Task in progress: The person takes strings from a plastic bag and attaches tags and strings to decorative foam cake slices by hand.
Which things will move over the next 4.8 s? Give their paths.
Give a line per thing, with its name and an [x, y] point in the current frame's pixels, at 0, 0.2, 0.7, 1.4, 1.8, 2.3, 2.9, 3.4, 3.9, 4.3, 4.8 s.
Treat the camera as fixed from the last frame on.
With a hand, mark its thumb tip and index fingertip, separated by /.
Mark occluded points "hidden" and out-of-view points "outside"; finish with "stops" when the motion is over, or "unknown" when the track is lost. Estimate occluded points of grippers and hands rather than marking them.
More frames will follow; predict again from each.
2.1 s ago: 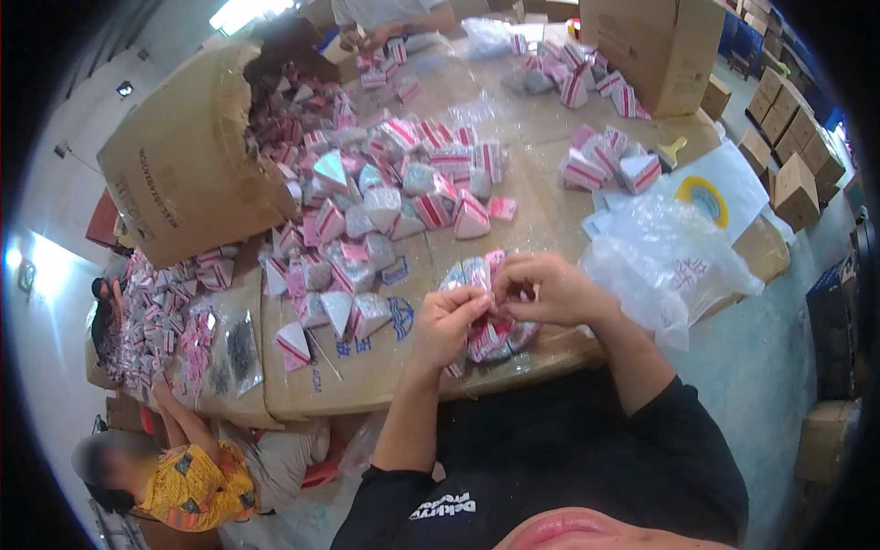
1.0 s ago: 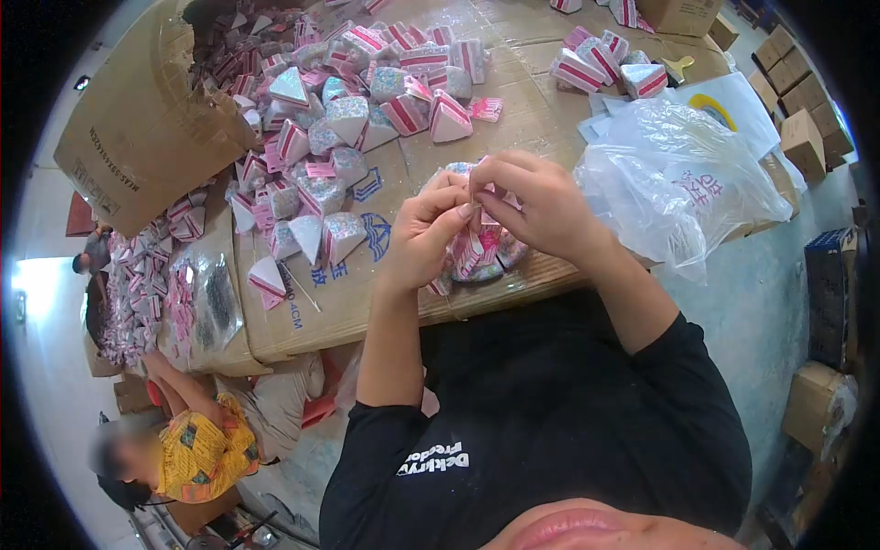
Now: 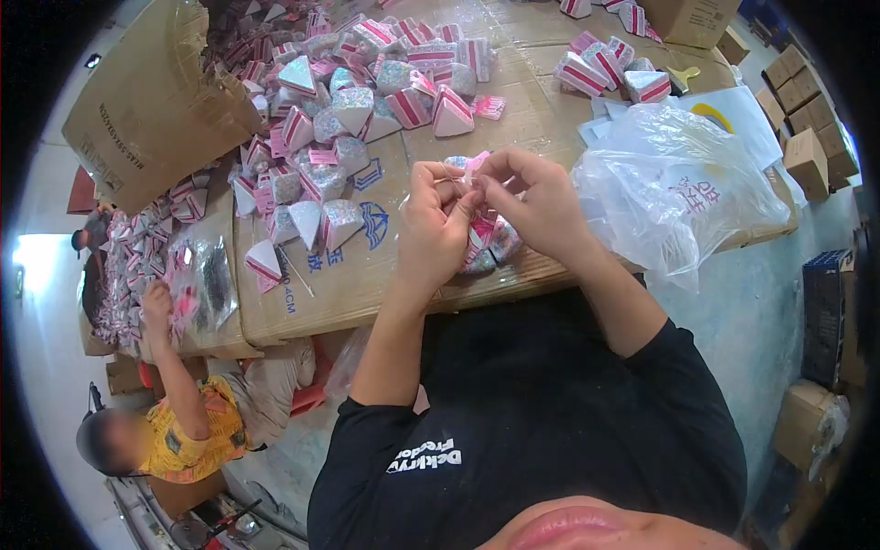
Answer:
bunch of tagged foam cake slices: [484, 236] [487, 237] [485, 224] hidden hidden [494, 39] hidden hidden hidden hidden outside
translucent white plastic bag: [677, 184] [677, 184] [677, 184] [677, 184] [677, 184] [677, 184] [677, 184] [655, 186] [622, 216] [514, 237] [501, 210]
left hand: [475, 191]/[457, 178] [473, 193]/[460, 185] [452, 189]/[445, 182] [437, 185]/[441, 180] [412, 156]/[417, 152] outside [569, 89]/[573, 64] [589, 248]/[576, 193] [503, 221]/[516, 198] [386, 252]/[381, 212] [498, 240]/[491, 232]
right hand: [487, 181]/[485, 172] [491, 180]/[488, 178] [513, 146]/[505, 151] [501, 361]/[554, 221] [412, 284]/[483, 147] [814, 311]/[816, 296] [779, 277]/[780, 269] [637, 173]/[640, 156] [646, 182]/[649, 161] [529, 225]/[534, 223] [513, 245]/[503, 227]

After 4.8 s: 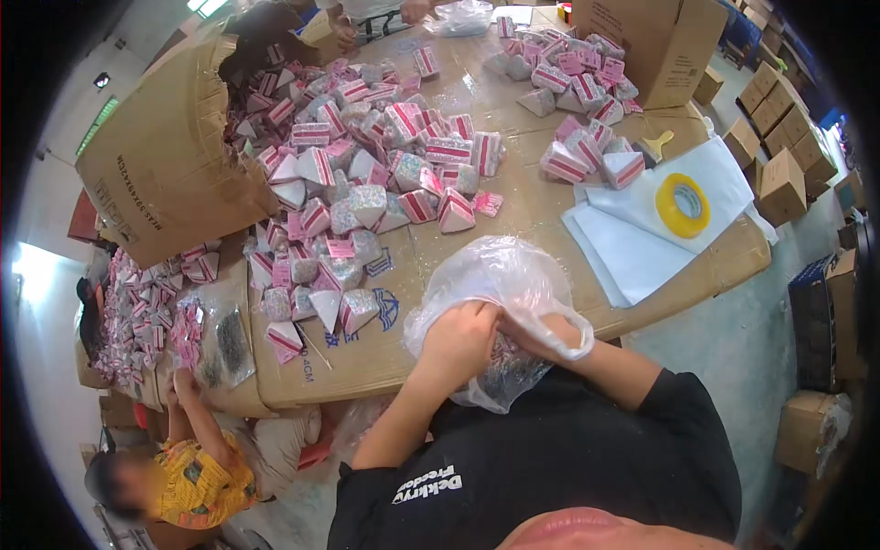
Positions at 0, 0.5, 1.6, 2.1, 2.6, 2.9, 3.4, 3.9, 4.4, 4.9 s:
translucent white plastic bag: [498, 302] [506, 292] [512, 267] [512, 316] [521, 323] stops
small shiny blue tag: hidden hidden [489, 301] [485, 277] [480, 251] stops
thin clear string: hidden hidden [488, 311] [482, 285] [476, 258] [490, 256] [484, 250] [497, 252] [523, 245] [523, 253]
wrapped foam cake slice with pink tag: [457, 212] [457, 212] [457, 212] [457, 212] [457, 212] [457, 212] [457, 212] [457, 212] [459, 212] [450, 257]
left hand: [497, 332]/[491, 325] [503, 322]/[500, 308] [476, 298]/[476, 293] [494, 303]/[493, 302] [453, 247]/[463, 247] [468, 257]/[473, 258] [480, 254]/[475, 244] [487, 251]/[482, 249] [458, 212]/[448, 192] [455, 240]/[432, 228]
right hand: [508, 328]/[499, 313] [519, 330]/[511, 308] [500, 314]/[500, 309] [542, 330]/[539, 289] [493, 260]/[490, 237] [513, 243]/[511, 243] [504, 254]/[506, 218] [505, 261]/[510, 251] [537, 254]/[543, 246] [536, 264]/[541, 257]

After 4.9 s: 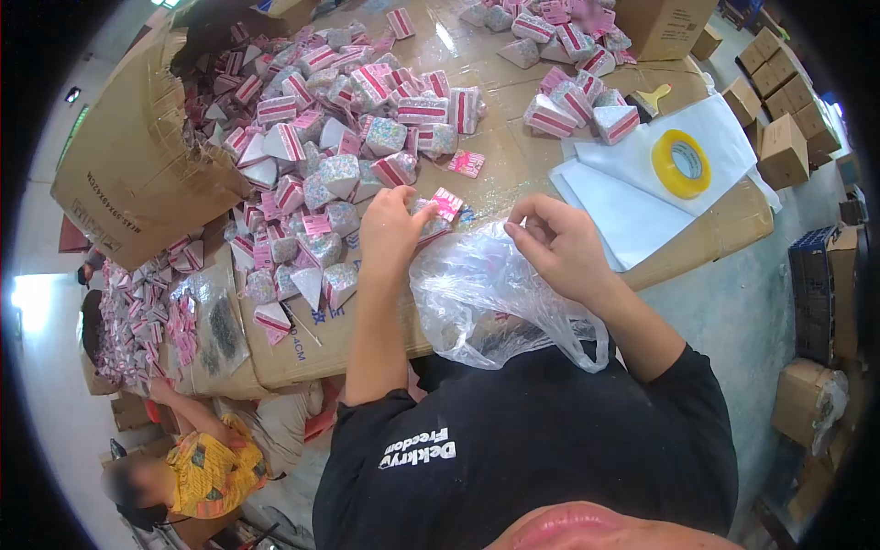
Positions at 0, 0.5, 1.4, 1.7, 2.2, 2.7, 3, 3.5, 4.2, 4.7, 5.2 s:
thin clear string: [502, 223] [498, 227] [476, 211] [477, 199] [469, 189] [473, 187] [468, 190] [441, 186] [459, 195] [459, 204] [465, 199]
wrapped foam cake slice with pink tag: [430, 223] [431, 217] [460, 202] [457, 182] [465, 201] [472, 225] [473, 230] [448, 226] [464, 230] stops
wrapped foam cake slice with pink tag: [342, 217] [342, 217] [342, 217] [342, 217] [342, 217] [342, 217] [342, 217] [342, 217] [342, 217] [342, 220] [325, 241]
left hand: [432, 207]/[408, 195] [441, 211]/[425, 192] [418, 181]/[422, 170] [428, 172]/[424, 161] [446, 185]/[438, 182] [476, 214]/[474, 198] [461, 191]/[462, 187] [432, 190]/[428, 185] [321, 222]/[300, 225] [325, 218]/[305, 228] [290, 204]/[286, 207]
right hand: [516, 234]/[522, 227] [512, 233]/[517, 229] [483, 216]/[491, 212] [489, 205]/[496, 200] [486, 192]/[491, 188] [493, 198]/[487, 188] [484, 204]/[477, 193] [454, 191]/[455, 187] [472, 199]/[475, 200] [474, 211]/[476, 211] [479, 207]/[482, 207]

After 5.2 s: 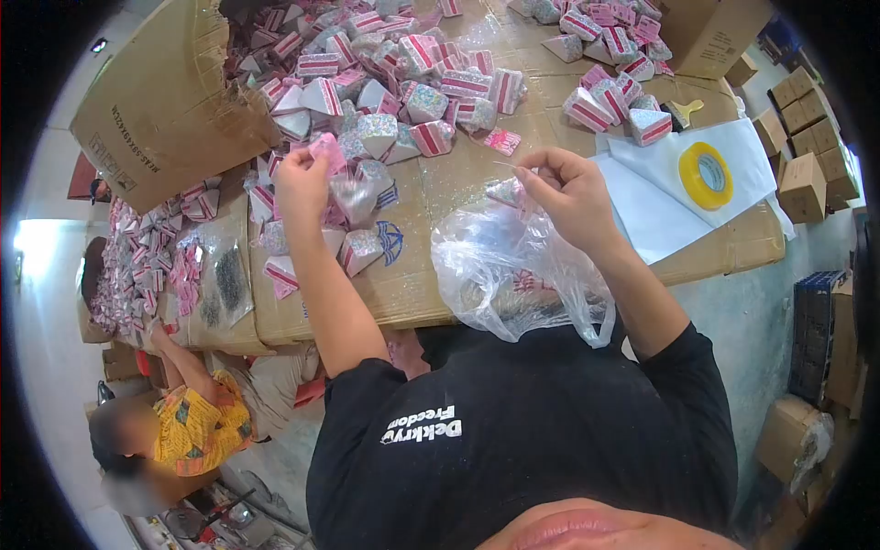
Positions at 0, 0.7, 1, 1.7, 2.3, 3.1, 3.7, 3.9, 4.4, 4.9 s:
thin clear string: [509, 166] [499, 145] [514, 141] [486, 141] [489, 159] [463, 179] [477, 168] [476, 165] [462, 172] [460, 182]
wrapped foam cake slice with pink tag: [510, 195] [505, 202] [513, 196] [511, 199] [507, 193] [495, 195] [487, 196] [489, 196] [486, 198] [475, 203]
wrapped foam cake slice with pink tag: [353, 195] [487, 172] [515, 180] [478, 175] [464, 183] [455, 197] [463, 192] [465, 190] [463, 194] [445, 200]
left hand: [324, 153]/[318, 156] [493, 127]/[476, 116] [543, 194]/[534, 151] [470, 126]/[475, 124] [463, 192]/[426, 186] [469, 197]/[453, 174] [443, 195]/[472, 169] [444, 182]/[468, 164] [447, 178]/[455, 167] [443, 204]/[425, 192]
right hand: [522, 176]/[524, 177] [506, 150]/[506, 155] [515, 163]/[510, 139] [493, 148]/[484, 144] [497, 162]/[496, 160] [467, 186]/[462, 174] [475, 172]/[469, 168] [477, 172]/[470, 165] [471, 178]/[470, 170] [467, 188]/[467, 180]

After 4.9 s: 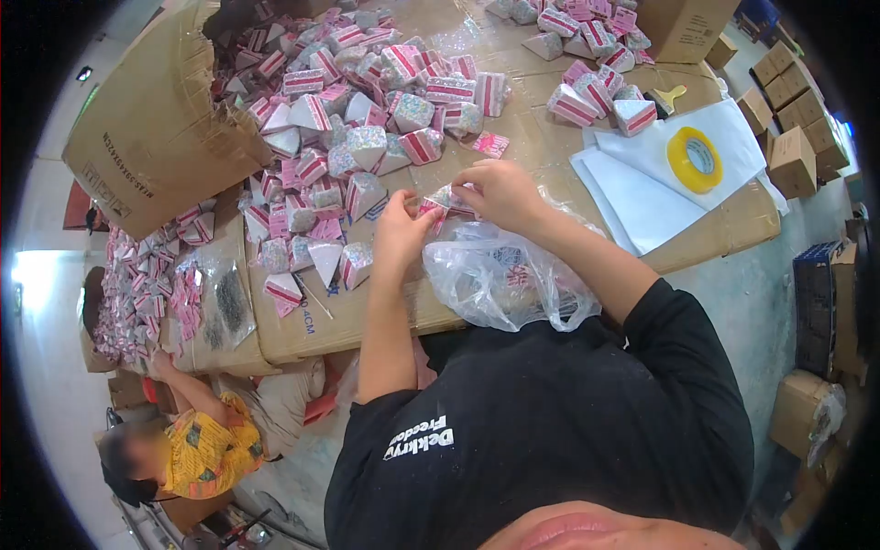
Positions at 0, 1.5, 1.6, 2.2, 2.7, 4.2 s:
thin clear string: [451, 187] [449, 179] [449, 174] [478, 166] [479, 171] [462, 180]
wrapped foam cake slice with pink tag: [467, 206] [471, 204] [472, 202] [486, 198] [488, 184] [474, 202]
wrapped foam cake slice with pink tag: [439, 206] [449, 201] [449, 199] [467, 202] [465, 200] [459, 203]
left hand: [436, 211]/[417, 200] [437, 175]/[437, 176] [434, 172]/[436, 173] [473, 171]/[473, 168] [464, 174]/[458, 175] [456, 183]/[449, 186]
right hand: [459, 193]/[458, 184] [461, 184]/[461, 178] [466, 181]/[463, 173] [489, 167]/[475, 151] [515, 173]/[510, 168] [469, 183]/[465, 175]

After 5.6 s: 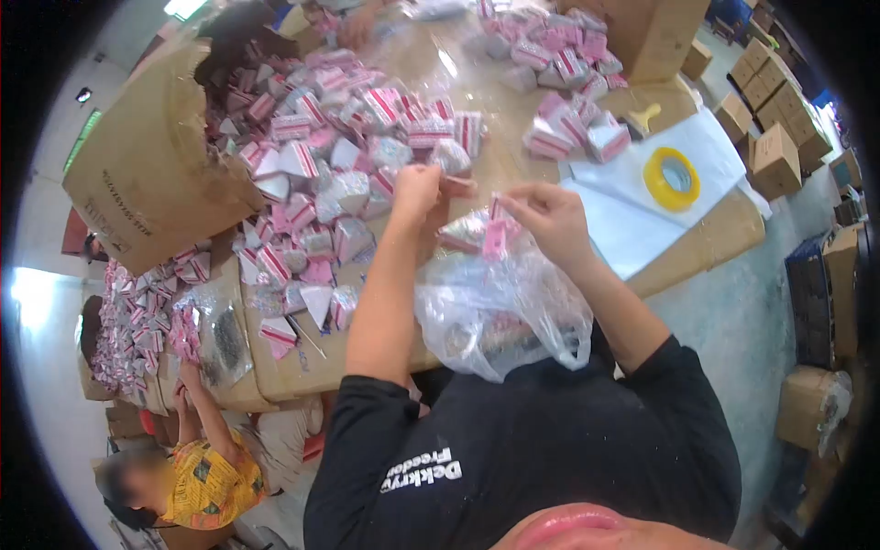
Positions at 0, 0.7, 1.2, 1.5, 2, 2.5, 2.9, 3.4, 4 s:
thin clear string: [498, 199] [468, 198] [447, 202] [446, 207] [459, 198] [452, 201] [448, 206] [439, 217] [446, 213]
wrapped foam cake slice with pink tag: [495, 231] [482, 232] [470, 237] [468, 241] [473, 248] [466, 246] stops
wrapped foam cake slice with pink tag: [463, 234] [452, 231] [447, 236] [447, 240] stops
wrapped foam cake slice with pink tag: [447, 162] [402, 166] [398, 195] [397, 194] [385, 201] [390, 199] [402, 199] stops
left hand: [438, 169]/[441, 181] [439, 201]/[445, 185] [434, 217]/[441, 186] [444, 213]/[431, 193] [442, 222]/[449, 194] [434, 220]/[439, 199] [440, 217]/[441, 209] [434, 214]/[436, 213] [433, 212]/[428, 209]
right hand: [507, 202]/[507, 197] [478, 204]/[480, 200] [457, 206]/[460, 206] [452, 211]/[455, 207] [457, 204]/[454, 196] [455, 211]/[451, 201] [455, 214]/[451, 204] [448, 220]/[447, 207] [459, 219]/[459, 213]

